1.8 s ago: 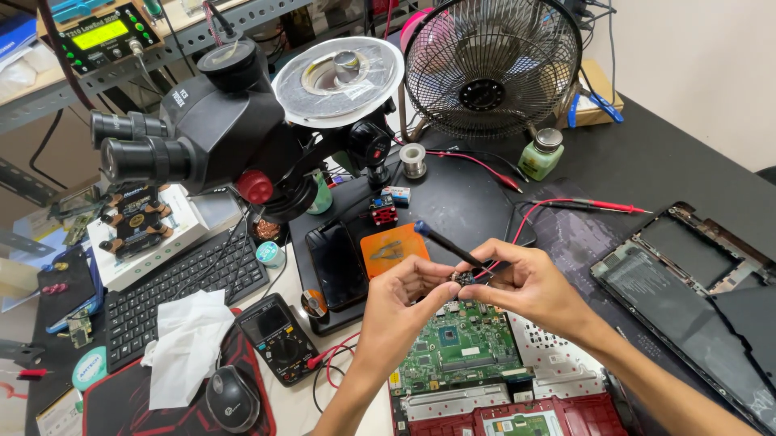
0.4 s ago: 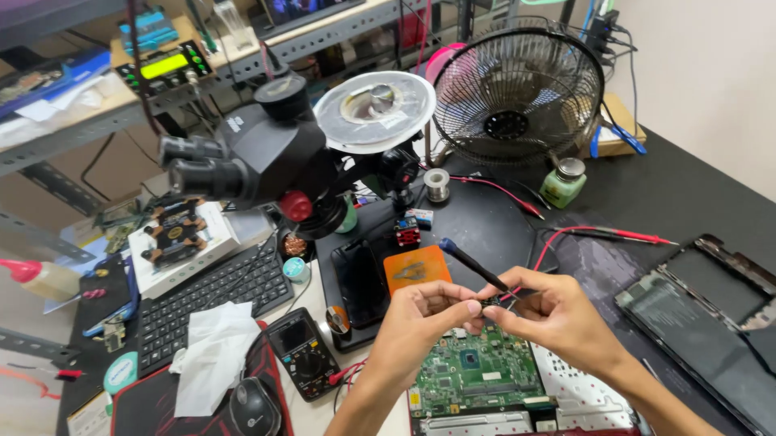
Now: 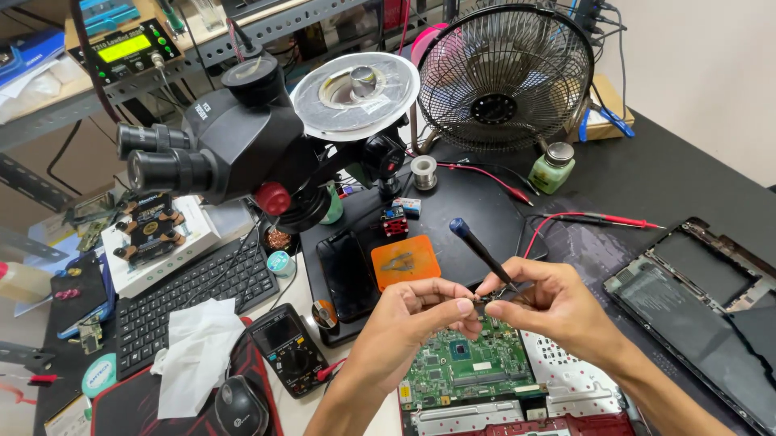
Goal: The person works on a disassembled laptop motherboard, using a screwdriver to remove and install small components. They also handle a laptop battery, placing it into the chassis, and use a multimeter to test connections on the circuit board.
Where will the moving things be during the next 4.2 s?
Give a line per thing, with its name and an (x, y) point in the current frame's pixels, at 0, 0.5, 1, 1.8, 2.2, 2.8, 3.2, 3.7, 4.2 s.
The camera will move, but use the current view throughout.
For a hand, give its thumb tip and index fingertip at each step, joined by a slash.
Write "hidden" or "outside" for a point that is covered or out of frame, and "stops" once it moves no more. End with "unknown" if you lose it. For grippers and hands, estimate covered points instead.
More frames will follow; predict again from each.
black screwdriver with blue cap: (487, 258) (494, 247) (489, 246) (478, 253) (484, 225) (478, 219) (462, 240) (462, 245) (474, 223)
small black plastic hinge mount piece: (487, 302) (490, 298) (483, 295) (479, 298) hidden hidden hidden hidden (483, 248)
small dark fragment with metal inserts: (477, 304) (476, 302) (470, 295) (470, 296) (463, 291) (451, 288) stops
left hand: (465, 304)/(472, 301) (460, 299)/(473, 297) (455, 294)/(468, 292) (457, 293)/(472, 297) (453, 289)/(463, 296) (441, 285)/(451, 290) (441, 284)/(450, 287) (440, 284)/(449, 279) (442, 285)/(454, 279)
right hand: (494, 309)/(485, 293) (497, 305)/(488, 292) (487, 307)/(482, 288) (483, 304)/(485, 295) (488, 262)/(487, 259) (488, 244)/(485, 236) (484, 254)/(484, 243) (483, 258)/(481, 245) (486, 248)/(488, 236)

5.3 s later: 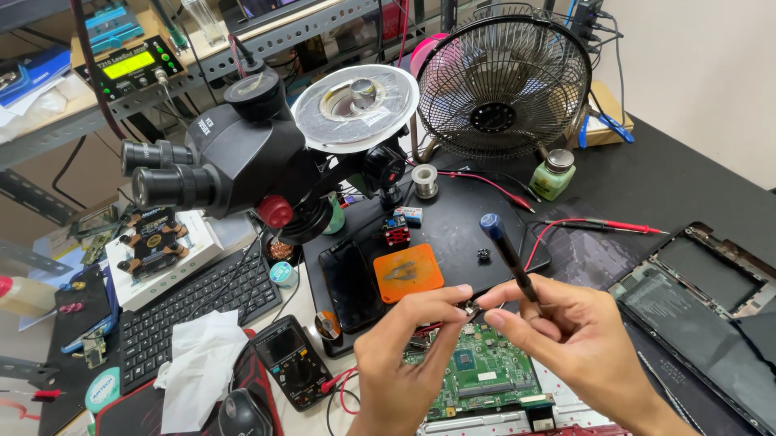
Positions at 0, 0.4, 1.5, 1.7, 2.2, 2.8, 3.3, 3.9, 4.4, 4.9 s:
black screwdriver with blue cap: (512, 260) (523, 268) (493, 279) (500, 262) (482, 229) (488, 218) (500, 276) (474, 310) (459, 283) (493, 215)
small dark fragment with metal inserts: (470, 309) (477, 321) (481, 316) (477, 313) (467, 304) (456, 294) (465, 311) (464, 325) (454, 299) (451, 298)
left hand: (461, 318)/(453, 309) (472, 329)/(462, 328) (471, 329)/(468, 318) (466, 324)/(465, 312) (451, 306)/(447, 291) (449, 300)/(450, 284) (449, 306)/(468, 295) (453, 319)/(473, 305) (459, 312)/(468, 301) (458, 305)/(466, 298)
right hand: (498, 322)/(492, 300) (502, 332)/(498, 313) (496, 336)/(495, 319) (512, 319)/(508, 309) (499, 249)/(498, 240) (494, 253)/(489, 244) (495, 312)/(483, 295) (499, 325)/(477, 295) (480, 311)/(474, 283) (501, 247)/(504, 245)

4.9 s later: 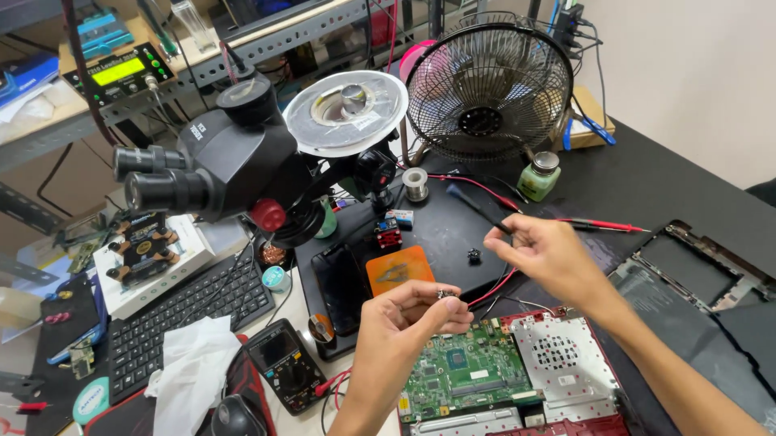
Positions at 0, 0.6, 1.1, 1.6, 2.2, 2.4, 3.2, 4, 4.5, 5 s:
black screwdriver with blue cap: (484, 213) (479, 215) (470, 287) (465, 281) (486, 223) (480, 227) (478, 221) (473, 217) (486, 212) (492, 229)
small black plastic hinge mount piece: (473, 256) (473, 256) (473, 256) (473, 256) (473, 256) (473, 256) (473, 256) (479, 233) stops
small dark fragment with metal inserts: (445, 294) (458, 298) (458, 300) (456, 295) (447, 294) (445, 290) (458, 300) (443, 291) (425, 276) (385, 272)
left hand: (451, 301)/(459, 294) (457, 305)/(465, 294) (460, 308)/(469, 301) (455, 302)/(469, 299) (450, 297)/(463, 285) (446, 294)/(457, 279) (456, 306)/(463, 292) (441, 296)/(440, 287) (423, 281)/(423, 273) (383, 277)/(379, 271)
right hand: (493, 245)/(495, 243) (486, 243)/(484, 236) (482, 308)/(474, 283) (482, 304)/(474, 280) (494, 247)/(499, 246) (490, 248)/(496, 246) (482, 246)/(484, 243) (479, 237)/(486, 218) (492, 233)/(498, 216) (503, 253)/(505, 242)

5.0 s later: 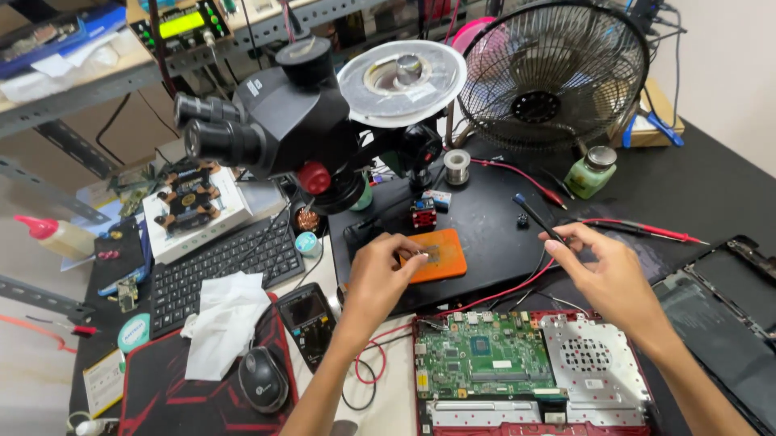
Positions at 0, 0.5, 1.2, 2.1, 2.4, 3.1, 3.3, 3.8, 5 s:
black screwdriver with blue cap: (541, 222) (552, 229) (526, 252) (446, 312) (425, 316) (506, 247) (527, 246) (543, 252) (525, 254)
small dark fragment with metal inserts: (423, 252) (456, 252) hidden hidden (421, 296) stops
left hand: (421, 256)/(417, 250) (456, 258)/(455, 252) (425, 304)/(415, 292) (408, 333)/(408, 327) (415, 333)/(413, 322) (436, 339)/(437, 323) (437, 336)/(436, 325) (434, 341)/(439, 322) (430, 328)/(434, 316)
right hand: (550, 248)/(552, 236) (560, 252)/(561, 241) (535, 278)/(532, 272) (442, 345)/(448, 318) (432, 341)/(437, 314) (512, 270)/(492, 288) (524, 265)/(505, 280) (509, 280)/(517, 263) (478, 298)/(482, 288)

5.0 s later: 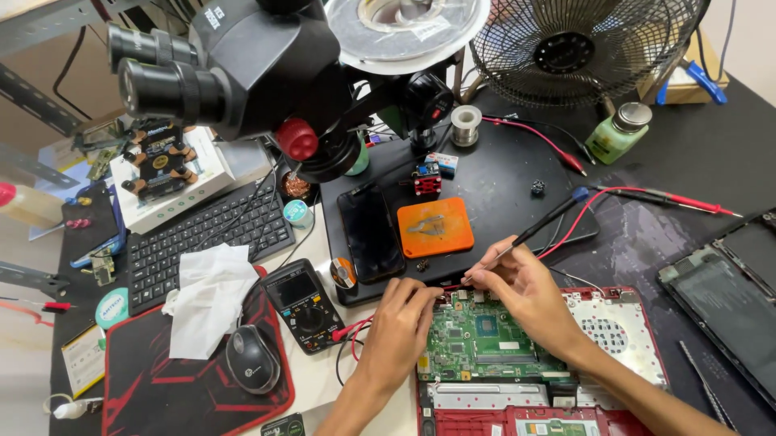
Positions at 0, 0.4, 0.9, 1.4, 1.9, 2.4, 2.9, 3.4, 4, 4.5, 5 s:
black screwdriver with blue cap: (537, 226) (524, 242) (514, 253) (513, 253) (509, 254) (511, 249) (515, 251) (515, 253) (513, 256) (570, 261) (490, 385)
left hand: (432, 305)/(436, 292) (429, 316)/(439, 300) (439, 313)/(441, 302) (435, 311)/(439, 300) (442, 313)/(442, 303) (445, 314)/(441, 305) (430, 334)/(436, 315) (443, 334)/(440, 313) (430, 330)/(437, 316) (432, 330)/(435, 319) (432, 323)/(433, 308)
right hand: (483, 273)/(488, 263) (475, 287)/(478, 276) (473, 292)/(473, 284) (470, 292)/(474, 284) (470, 294)/(471, 287) (469, 294)/(471, 285) (471, 293)/(473, 283) (470, 295)/(471, 283) (468, 296)/(471, 288) (492, 283)/(504, 292) (492, 332)/(473, 313)

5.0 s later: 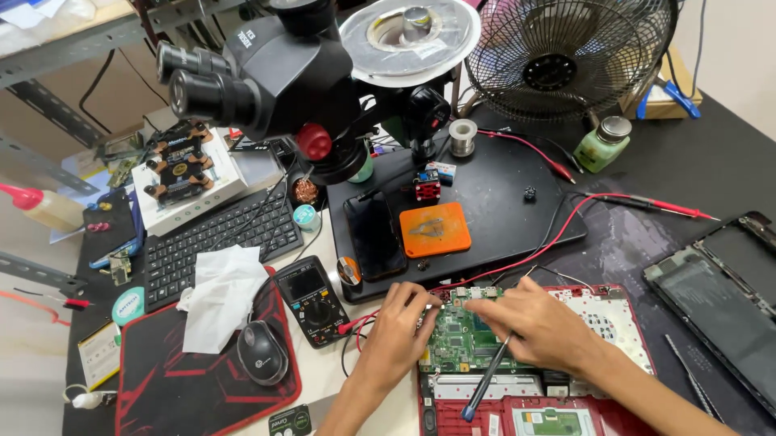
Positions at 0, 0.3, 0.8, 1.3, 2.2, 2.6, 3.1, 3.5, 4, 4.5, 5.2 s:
black screwdriver with blue cap: (489, 373) (477, 374) (475, 362) (463, 367) (411, 310) (414, 315) (423, 314) stops
left hand: (434, 317)/(435, 303) (435, 317)/(433, 303) (435, 316)/(433, 307) (441, 327)/(435, 314) (289, 349)/(262, 333) (293, 352)/(259, 328) (291, 353)/(255, 331) (298, 348)/(259, 327) stops
right hand: (490, 325)/(472, 307) (486, 333)/(446, 303) (486, 334)/(447, 302) (472, 342)/(444, 309) (429, 318)/(430, 307) (437, 319)/(435, 309) (448, 324)/(445, 312) (448, 324)/(450, 313) (450, 324)/(453, 315) (448, 326)/(448, 312) (447, 323)/(446, 309)

